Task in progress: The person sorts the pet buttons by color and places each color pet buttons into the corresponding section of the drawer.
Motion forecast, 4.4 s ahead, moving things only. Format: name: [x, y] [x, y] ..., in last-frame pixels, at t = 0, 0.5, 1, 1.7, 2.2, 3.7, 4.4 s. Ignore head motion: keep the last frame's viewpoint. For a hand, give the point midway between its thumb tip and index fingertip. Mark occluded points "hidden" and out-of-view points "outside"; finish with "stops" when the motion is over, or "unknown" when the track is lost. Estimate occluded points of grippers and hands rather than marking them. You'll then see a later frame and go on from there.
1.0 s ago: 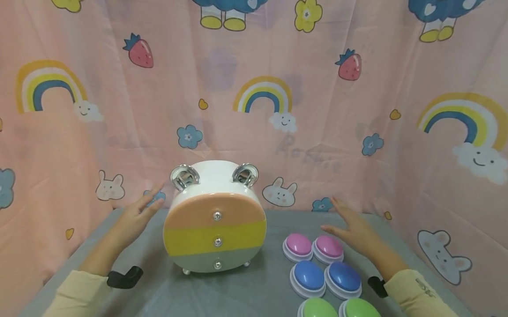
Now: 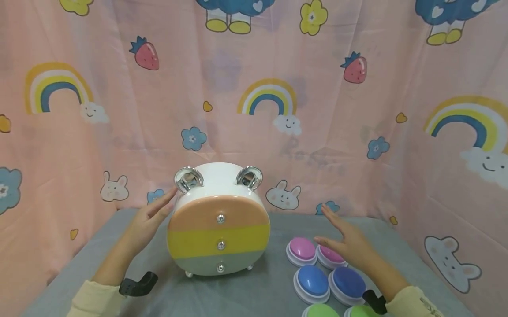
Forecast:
right hand: [324, 219] [315, 224] [308, 226] [276, 232] [242, 236] [226, 222] [225, 218]

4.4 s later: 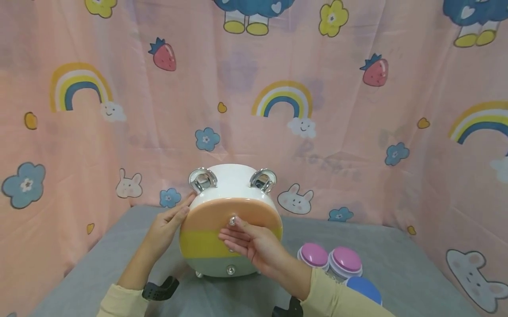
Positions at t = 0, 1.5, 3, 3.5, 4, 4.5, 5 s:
orange drawer with silver knob: [232, 214] [231, 218] [232, 235] [233, 240] [233, 244] [235, 247] [234, 248]
right hand: [237, 220] [235, 224] [237, 250] [237, 258] [238, 265] [240, 270] [240, 272]

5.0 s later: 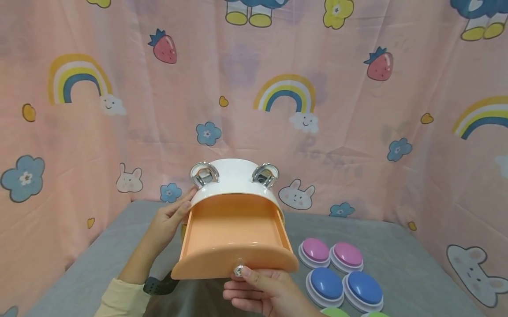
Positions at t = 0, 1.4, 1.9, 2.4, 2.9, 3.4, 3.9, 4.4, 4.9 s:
right hand: [243, 268] [306, 266] [319, 214] [313, 217] [317, 218] [317, 225] [318, 231] [319, 238] [318, 242]

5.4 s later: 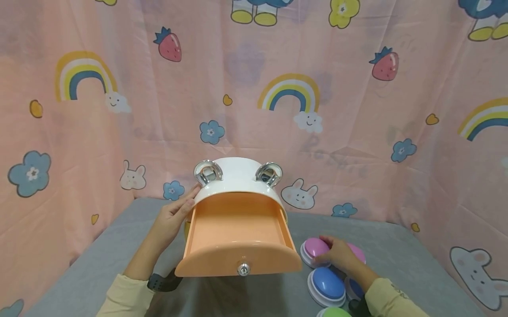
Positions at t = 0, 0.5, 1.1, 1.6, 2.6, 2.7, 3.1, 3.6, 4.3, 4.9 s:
pink pet button: [316, 251] [315, 244] [317, 228] [317, 218] [304, 208] [301, 206] [290, 208] [270, 209] [242, 214] [226, 217]
right hand: [321, 247] [320, 238] [323, 221] [321, 212] [310, 199] [308, 198] [297, 199] [275, 201] [249, 208] [233, 210]

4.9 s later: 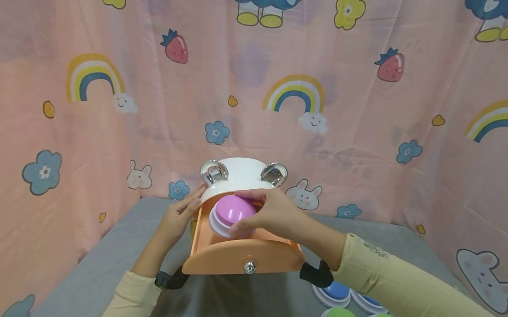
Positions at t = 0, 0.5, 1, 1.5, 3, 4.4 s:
pink pet button: [233, 216] [227, 219] [223, 225] [222, 228] stops
right hand: [239, 209] [232, 214] [229, 219] [227, 223] [230, 225] [306, 210]

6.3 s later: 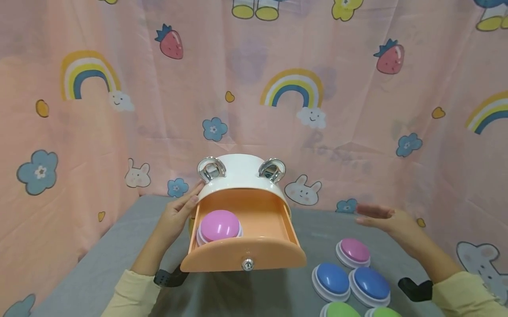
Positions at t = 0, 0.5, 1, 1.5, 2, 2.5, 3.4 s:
pink pet button: [353, 253] [353, 253] [353, 253] [353, 253] [353, 253] [353, 252] [349, 234]
right hand: [363, 212] [369, 225] [370, 233] [366, 239] [360, 241] [357, 244] [356, 227]

